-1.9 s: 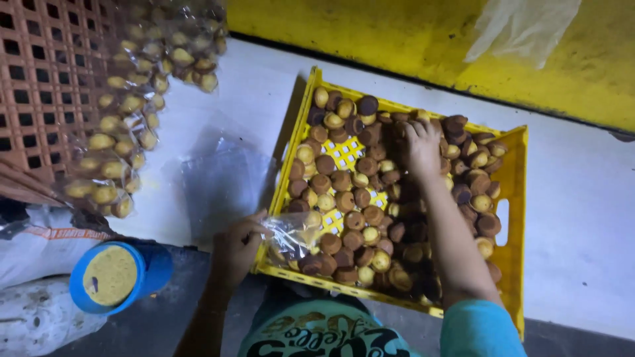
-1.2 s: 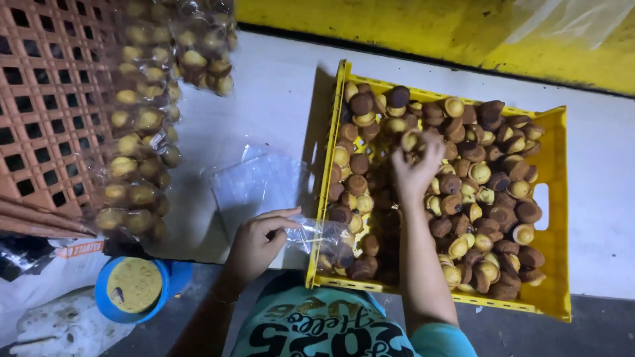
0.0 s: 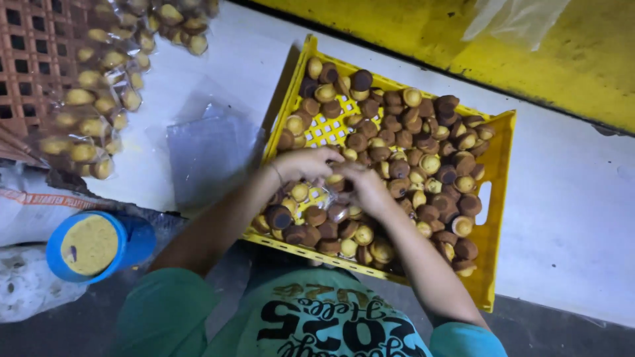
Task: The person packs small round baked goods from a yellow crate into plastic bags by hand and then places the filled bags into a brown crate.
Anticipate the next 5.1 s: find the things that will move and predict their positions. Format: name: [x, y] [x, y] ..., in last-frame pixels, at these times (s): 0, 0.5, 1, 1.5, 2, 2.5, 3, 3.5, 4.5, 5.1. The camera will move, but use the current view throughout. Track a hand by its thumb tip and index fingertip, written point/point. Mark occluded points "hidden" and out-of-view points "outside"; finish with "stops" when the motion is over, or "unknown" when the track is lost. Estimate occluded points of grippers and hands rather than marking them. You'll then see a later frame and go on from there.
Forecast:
clear plastic bag: [327, 193] [324, 188] [315, 170] [287, 118] [248, 109] [170, 38] [175, 46] stops
clear plastic bag: hidden hidden hidden hidden hidden hidden hidden [210, 158] [248, 154] [223, 184]
handful of small round cakes: [336, 180] [320, 177] [313, 166] [281, 129] [256, 116] [164, 36] hidden hidden hidden hidden
left hand: [332, 183]/[346, 169] [311, 187]/[331, 160] [308, 166]/[324, 137] [275, 110]/[299, 86] [235, 96]/[244, 89] [205, 103]/[191, 70] [226, 186]/[213, 167] [234, 181]/[227, 176] [220, 162]/[233, 171] [183, 187]/[204, 179]
right hand: [338, 196]/[334, 171] [331, 167]/[336, 164] [318, 171]/[317, 168] [293, 107]/[307, 102] [248, 96]/[244, 89] [319, 152]/[317, 151] [218, 165]/[217, 163] [279, 157]/[275, 155] [251, 117]/[250, 115] [356, 86]/[369, 74]

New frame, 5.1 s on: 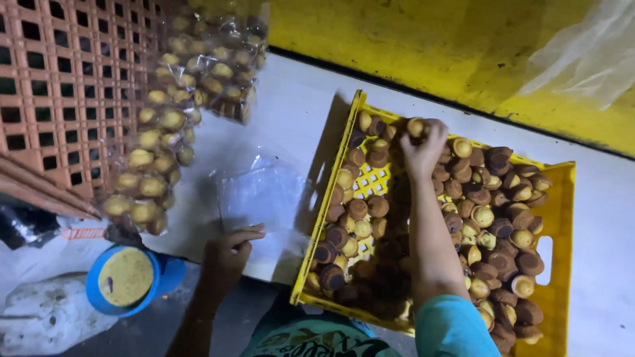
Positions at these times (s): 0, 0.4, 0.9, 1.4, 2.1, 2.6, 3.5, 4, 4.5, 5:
clear plastic bag: [283, 241] [284, 261] [379, 303] [366, 226] [415, 238] [430, 249] [387, 241] [410, 243] [347, 194] [255, 137]
handful of small round cakes: [417, 129] [385, 144] [371, 197] [363, 217] [406, 234] [421, 249] [412, 247] [406, 245] [347, 204] [259, 141]
left hand: [244, 245]/[264, 236] [244, 276]/[262, 271] [339, 284]/[354, 277] [388, 259]/[413, 247] [391, 234]/[414, 206] [407, 247]/[430, 215] [381, 248]/[404, 218] [380, 238]/[413, 213] [340, 175]/[366, 171] [251, 132]/[252, 134]
right hand: [410, 133]/[425, 123] [375, 162]/[382, 142] [382, 213]/[373, 182] [380, 262]/[371, 238] [486, 219]/[495, 210] [452, 211]/[451, 197] [394, 232]/[388, 235] [446, 210]/[464, 205] [359, 195]/[368, 182] [371, 204]/[367, 198]

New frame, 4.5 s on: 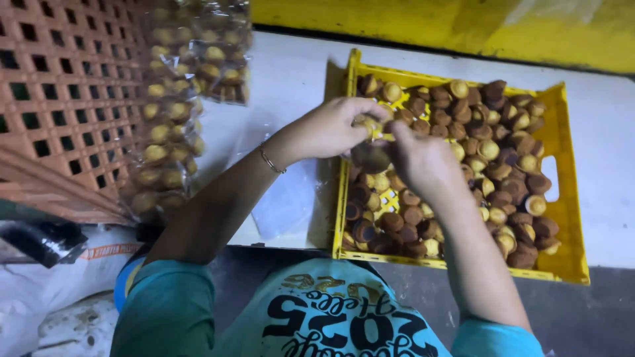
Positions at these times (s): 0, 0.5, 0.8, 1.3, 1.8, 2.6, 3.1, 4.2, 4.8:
clear plastic bag: [371, 147] [261, 120] [227, 110] [223, 104] stops
clear plastic bag: hidden hidden hidden [297, 183] [411, 223] [397, 232] [385, 225] [419, 211] [468, 201]
handful of small round cakes: [371, 157] [265, 123] hidden hidden hidden hidden hidden hidden hidden
handful of small round cakes: hidden hidden hidden hidden hidden [439, 152] [419, 136] hidden [426, 193]
left hand: [361, 130]/[384, 123] [256, 117]/[257, 118] [246, 130]/[238, 102] [295, 202]/[287, 194] [362, 224]/[366, 213] [346, 233]/[367, 219] [341, 225]/[369, 219] [432, 228]/[451, 207] [417, 207]/[430, 171]
right hand: [380, 148]/[386, 133] [394, 152]/[389, 148] [419, 163]/[418, 176] [301, 200]/[294, 191] [424, 195]/[427, 185] [422, 159]/[439, 146] [407, 151]/[419, 135] [415, 210]/[406, 188] [442, 162]/[450, 143]

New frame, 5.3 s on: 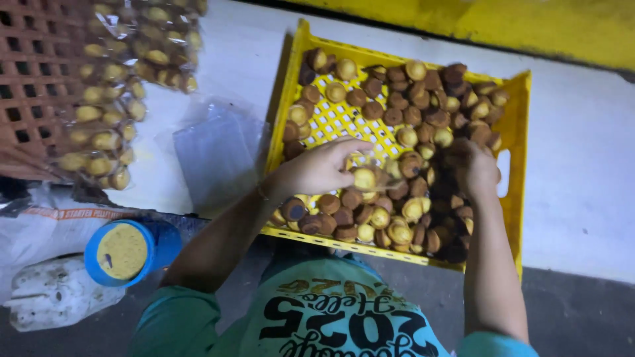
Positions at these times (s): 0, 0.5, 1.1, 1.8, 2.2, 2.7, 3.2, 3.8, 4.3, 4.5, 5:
clear plastic bag: [373, 178] [296, 144] [171, 95] [176, 90] stops
clear plastic bag: hidden hidden hidden [264, 186] [338, 204] [336, 213] [315, 217] [329, 183] [390, 196] [399, 193] [397, 193]
handful of small round cakes: hidden hidden hidden hidden hidden [417, 159] [363, 134] [345, 158] [376, 190] [389, 187] [393, 193]
left hand: [345, 176]/[370, 148] [294, 124]/[308, 128] [172, 90]/[170, 69] [269, 190]/[266, 186] [301, 201]/[315, 191] [293, 207]/[311, 199] [273, 210]/[294, 211] [327, 169]/[343, 156] [364, 200]/[394, 172] [375, 206]/[404, 167] [375, 201]/[400, 161]
right hand: [454, 155]/[452, 147] [322, 151]/[331, 141] [319, 153]/[318, 151] [266, 161]/[267, 164] [436, 149]/[436, 141] [409, 171]/[421, 154] [357, 151]/[365, 117] [345, 173]/[354, 139] [443, 197]/[437, 178] [440, 181]/[446, 169] [441, 157]/[453, 152]

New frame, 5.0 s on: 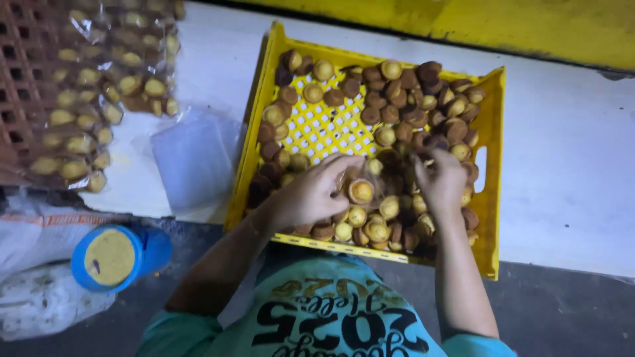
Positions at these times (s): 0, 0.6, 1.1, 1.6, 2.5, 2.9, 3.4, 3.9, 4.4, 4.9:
clear plastic bag: [361, 188] [281, 164] outside outside hidden hidden hidden hidden hidden hidden
clear plastic bag: hidden hidden hidden hidden [292, 219] [325, 227] [288, 233] [258, 213] [308, 215] [309, 189]
handful of small round cakes: [357, 188] [274, 164] outside hidden hidden hidden hidden hidden hidden hidden
handful of small round cakes: hidden hidden hidden hidden hidden hidden [407, 178] [395, 174] [358, 150] [353, 166]
left hand: [340, 198]/[364, 157] [285, 170]/[289, 166] outside [170, 37]/outside [278, 196]/[280, 195] [307, 210]/[311, 215] [266, 210]/[281, 209] [233, 191]/[261, 189] [290, 193]/[313, 183] [327, 211]/[356, 187]
right hand: [413, 152]/[424, 145] [299, 177]/[304, 175] unknown

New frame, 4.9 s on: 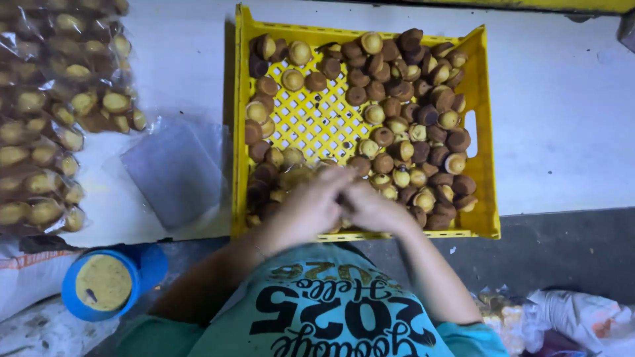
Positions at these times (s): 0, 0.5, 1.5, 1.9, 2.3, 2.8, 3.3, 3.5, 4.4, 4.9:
clear plastic bag: [308, 183] [357, 170] [354, 170] [320, 176] [250, 161] [162, 121] outside outside hidden hidden
clear plastic bag: hidden hidden hidden hidden hidden hidden hidden hidden [303, 214] [281, 212]
handful of small round cakes: [347, 151] [347, 174] [347, 170] [316, 178] [252, 161] [162, 129] outside hidden hidden hidden
left hand: [329, 203]/[354, 174] [331, 194]/[346, 150] [337, 188]/[352, 141] [301, 182]/[313, 137] [239, 162]/[272, 115] [147, 100]/[174, 84] outside outside [271, 208]/[266, 216] [247, 202]/[256, 199]
right hand: [329, 204]/[320, 180] [385, 143]/[379, 136] [399, 124]/[407, 119] [355, 153]/[354, 149] [261, 174]/[258, 157] [181, 120]/[198, 98] [227, 122]/[225, 107] [342, 167]/[336, 158] [316, 184]/[309, 187] [377, 124]/[383, 102]

